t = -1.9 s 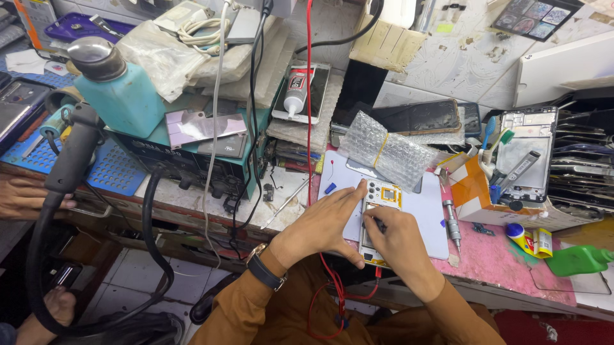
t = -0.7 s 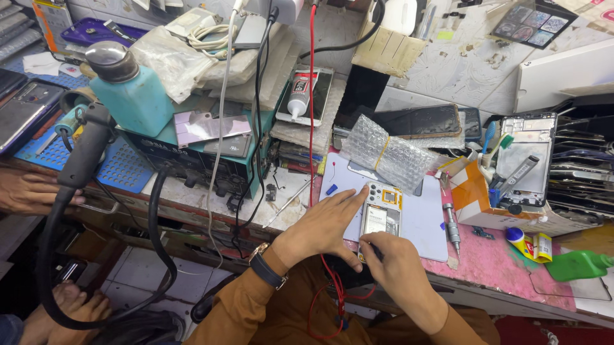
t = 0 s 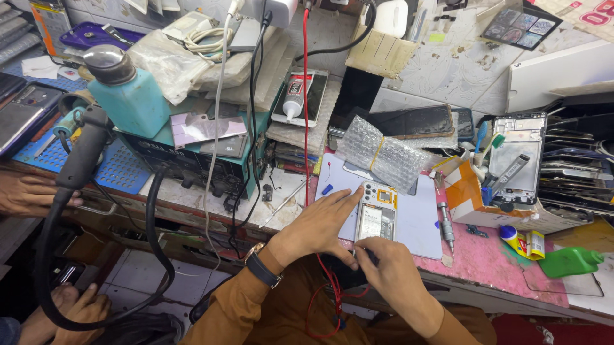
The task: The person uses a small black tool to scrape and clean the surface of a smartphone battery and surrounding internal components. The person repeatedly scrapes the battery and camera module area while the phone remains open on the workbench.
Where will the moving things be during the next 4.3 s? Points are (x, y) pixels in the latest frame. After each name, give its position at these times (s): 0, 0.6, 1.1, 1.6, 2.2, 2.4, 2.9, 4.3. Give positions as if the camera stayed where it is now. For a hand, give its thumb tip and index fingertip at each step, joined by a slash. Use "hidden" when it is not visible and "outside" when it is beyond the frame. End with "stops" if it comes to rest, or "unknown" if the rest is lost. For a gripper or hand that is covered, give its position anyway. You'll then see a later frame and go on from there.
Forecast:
open smartphone with exposed battery: (376, 224) (376, 225) (378, 228) (385, 223) (368, 234) (367, 230) (360, 232) (359, 231)
small black scraping tool: (366, 255) (374, 253) (421, 257) (432, 262) (435, 258) (429, 246) (404, 230) (407, 235)
left hand: (354, 271)/(358, 187) (353, 273)/(361, 191) (363, 277)/(353, 226) (403, 250)/(380, 195) (343, 251)/(397, 212) (354, 257)/(400, 213) (388, 278)/(402, 198) (388, 278)/(398, 196)
right hand: (357, 248)/(357, 243) (369, 251)/(366, 247) (427, 259)/(423, 248) (438, 268)/(437, 255) (440, 265)/(438, 249) (433, 255)/(431, 244) (408, 237)/(405, 228) (412, 239)/(406, 226)

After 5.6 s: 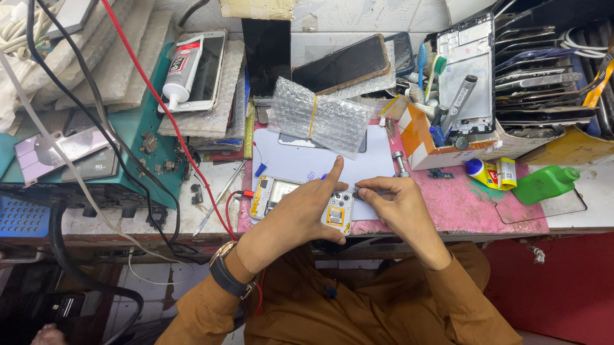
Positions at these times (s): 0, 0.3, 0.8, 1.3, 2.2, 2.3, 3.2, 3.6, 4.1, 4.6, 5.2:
small black scraping tool: (358, 194) (359, 191) (357, 192) (359, 192) (367, 186) (368, 186) (363, 189) (356, 193) (355, 196) stops
left hand: (344, 246)/(338, 156) (344, 245)/(339, 155) (343, 244)/(339, 155) (342, 246)/(338, 157) (347, 203)/(347, 197) (345, 201)/(347, 198) (339, 197)/(342, 193) (348, 203)/(349, 187) (359, 286)/(345, 268) (345, 240)/(341, 177) (344, 241)/(339, 175)
right hand: (362, 193)/(357, 187) (364, 190)/(359, 185) (361, 191)/(357, 184) (364, 190)/(360, 184) (372, 184)/(367, 178) (372, 184)/(367, 179) (369, 187)/(365, 182) (359, 193)/(359, 187) (358, 194)/(357, 189) (358, 199)/(354, 190) (358, 201)/(352, 192)

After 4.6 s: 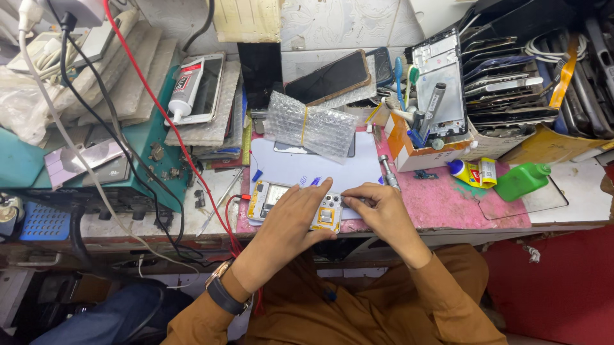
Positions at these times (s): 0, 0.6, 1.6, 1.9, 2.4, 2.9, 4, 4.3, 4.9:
small black scraping tool: (344, 201) (345, 203) (346, 202) (346, 203) (347, 203) (350, 199) (358, 192) (355, 194) (353, 197)
left hand: (335, 240)/(329, 180) (335, 241)/(328, 179) (334, 239)/(327, 178) (334, 239)/(327, 179) (336, 238)/(329, 180) (334, 237)/(329, 194) (347, 205)/(344, 200) (343, 204)/(335, 207) (337, 203)/(330, 203)
right hand: (349, 203)/(345, 195) (349, 204)/(344, 196) (351, 201)/(347, 195) (350, 204)/(345, 197) (351, 202)/(348, 198) (355, 197)/(352, 194) (363, 187)/(360, 184) (361, 190)/(357, 187) (357, 194)/(355, 190)

